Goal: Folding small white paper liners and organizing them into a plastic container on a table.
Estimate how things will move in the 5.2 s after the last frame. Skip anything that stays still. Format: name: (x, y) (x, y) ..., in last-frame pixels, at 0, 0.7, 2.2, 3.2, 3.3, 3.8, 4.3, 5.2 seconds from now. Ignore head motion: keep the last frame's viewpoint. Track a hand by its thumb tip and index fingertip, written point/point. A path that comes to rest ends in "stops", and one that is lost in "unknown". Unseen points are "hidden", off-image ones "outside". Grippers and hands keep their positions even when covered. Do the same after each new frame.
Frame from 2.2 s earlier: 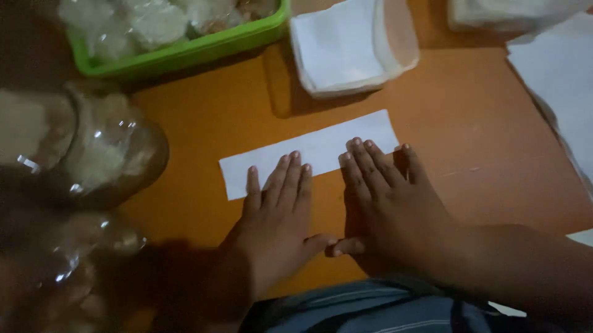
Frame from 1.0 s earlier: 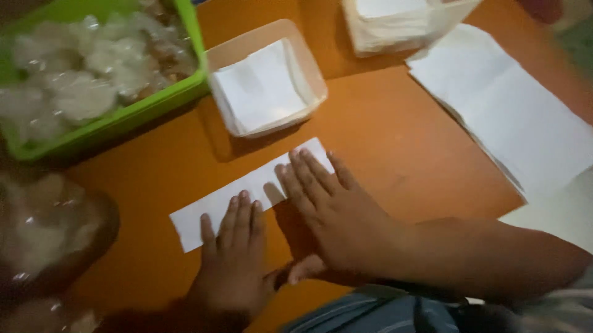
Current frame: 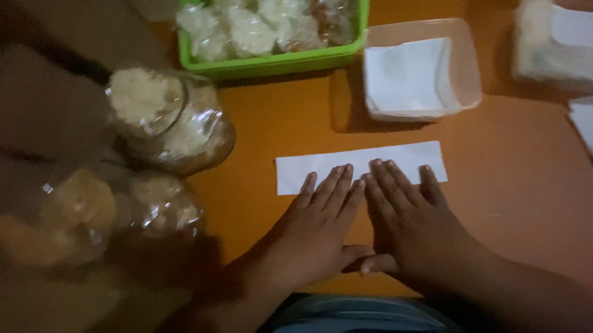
folded white paper liner: (361, 166) (358, 169) (351, 183) (352, 185) (353, 190) (356, 204) (355, 193) (354, 204)
left hand: (370, 252)/(360, 184) (300, 231)/(280, 182) (281, 198)/(274, 190) (268, 195)/(273, 174) (257, 206)/(275, 189) (272, 207)/(286, 210) (265, 212)/(283, 211) (287, 213)/(292, 200)
right hand: (357, 274)/(369, 180) (354, 267)/(365, 179) (427, 187)/(420, 201) (391, 206)/(395, 179) (398, 217)/(414, 185) (402, 221)/(385, 190) (396, 206)/(425, 186) (431, 215)/(396, 184)

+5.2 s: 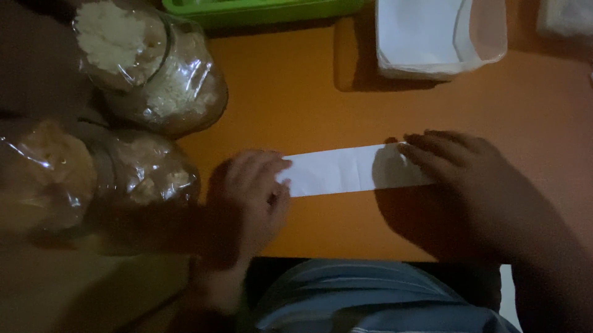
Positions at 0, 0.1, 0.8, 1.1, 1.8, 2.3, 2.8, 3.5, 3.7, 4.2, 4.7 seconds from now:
folded white paper liner: (357, 169) (358, 169) (361, 172) (363, 173) (363, 172) (365, 172) (371, 173) (395, 157) (410, 158) (412, 168) (414, 167)
left hand: (284, 180)/(290, 165) (307, 191)/(304, 162) (364, 222)/(346, 163) (333, 210)/(300, 159) (313, 193)/(268, 160) (309, 187)/(292, 185) (327, 175)/(306, 156) (407, 169)/(386, 134) (396, 171)/(385, 143) (362, 179)/(358, 165) (361, 181)/(361, 164)
right hand: (437, 181)/(402, 149) (411, 199)/(399, 145) (349, 227)/(362, 160) (375, 217)/(411, 156) (345, 225)/(384, 152) (347, 224)/(384, 152) (345, 226)/(382, 155) (355, 224)/(377, 161) (350, 226)/(376, 163) (352, 225)/(382, 153) (353, 225)/(386, 195)

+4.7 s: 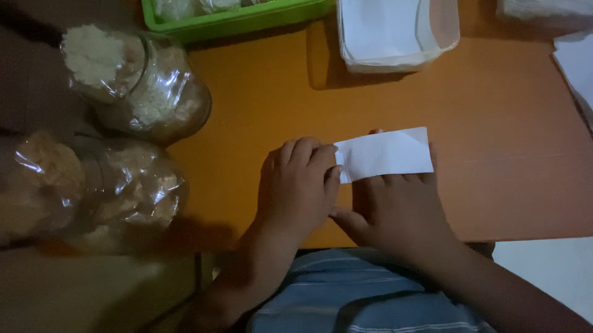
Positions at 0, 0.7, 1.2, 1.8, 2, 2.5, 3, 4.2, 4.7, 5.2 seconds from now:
folded white paper liner: (384, 154) (381, 154) (378, 155) (376, 156) (376, 156) (376, 156) (376, 155) (376, 158) (374, 165) (360, 166)
left hand: (335, 171)/(334, 155) (335, 171)/(333, 157) (335, 171)/(332, 157) (336, 171)/(332, 156) (343, 176)/(342, 143) (342, 176)/(330, 133) (343, 185)/(334, 141) (343, 177)/(334, 142) (341, 178)/(331, 158) (344, 178)/(342, 151)
right hand: (330, 212)/(362, 183) (393, 190)/(455, 131) (333, 208)/(354, 139) (354, 186)/(400, 130) (357, 187)/(402, 130) (355, 194)/(398, 127) (327, 207)/(339, 143) (368, 226)/(368, 169) (392, 181)/(393, 147) (355, 173)/(380, 184)

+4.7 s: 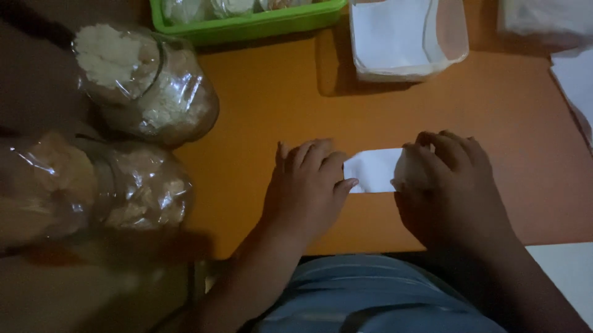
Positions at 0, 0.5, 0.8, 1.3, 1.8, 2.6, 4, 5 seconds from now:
folded white paper liner: (385, 170) (372, 171) (372, 140) outside (380, 11) (405, 24) stops
left hand: (352, 183)/(342, 163) (358, 183)/(355, 156) (352, 151)/(335, 125) outside outside (398, 26)/(395, 16) (397, 35)/(393, 34) (399, 40)/(388, 39)
right hand: (403, 186)/(405, 152) (370, 178)/(396, 189) (379, 139)/(394, 152) outside outside (432, 3)/outside (442, 22)/(441, 8) (436, 26)/(428, 20)

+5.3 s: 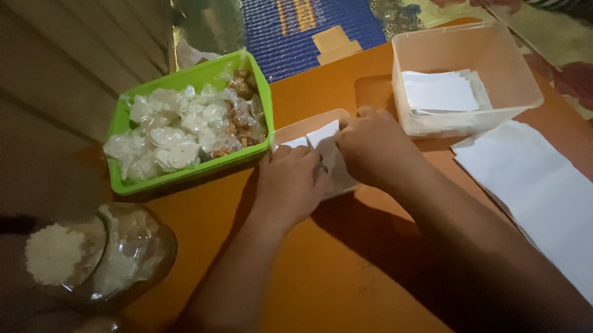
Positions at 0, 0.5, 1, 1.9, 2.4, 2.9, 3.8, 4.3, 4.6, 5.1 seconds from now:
left hand: (322, 170)/(315, 167) (324, 169)/(319, 167) (325, 176)/(318, 172) (321, 219)/(319, 186) (292, 304)/(278, 261) (297, 296)/(282, 255) (516, 217)/(508, 180) (517, 211)/(499, 167) (520, 210)/(497, 168) (516, 215)/(493, 173)
right hand: (349, 150)/(347, 150) (352, 161)/(355, 155) (342, 155)/(341, 146) (333, 194)/(331, 176) (313, 299)/(303, 264) (313, 290)/(311, 244) (585, 244)/outside (581, 249)/outside (576, 251)/outside (575, 259)/(566, 235)

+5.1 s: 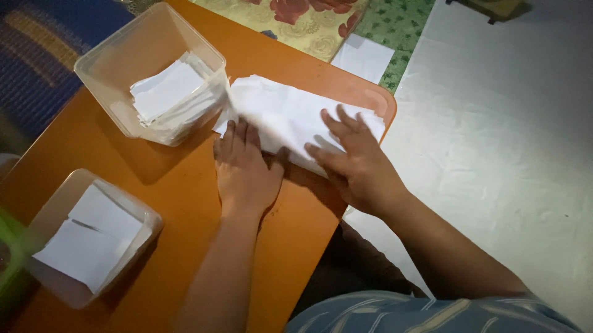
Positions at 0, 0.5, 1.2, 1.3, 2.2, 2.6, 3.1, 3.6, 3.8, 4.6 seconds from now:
white paper liner sheet: (292, 125) (285, 137) (256, 194) (238, 215) outside outside outside outside stops
left hand: (285, 151)/(254, 128) (276, 142)/(191, 116) (176, 226)/(174, 226) (148, 258)/(149, 251) outside outside outside outside outside outside
right hand: (320, 162)/(306, 149) (336, 161)/(320, 163) (307, 180)/(306, 137) (287, 202)/(276, 159) (185, 318)/(154, 288) (189, 295)/(161, 267) (204, 288)/(205, 288) outside outside outside/(181, 288)

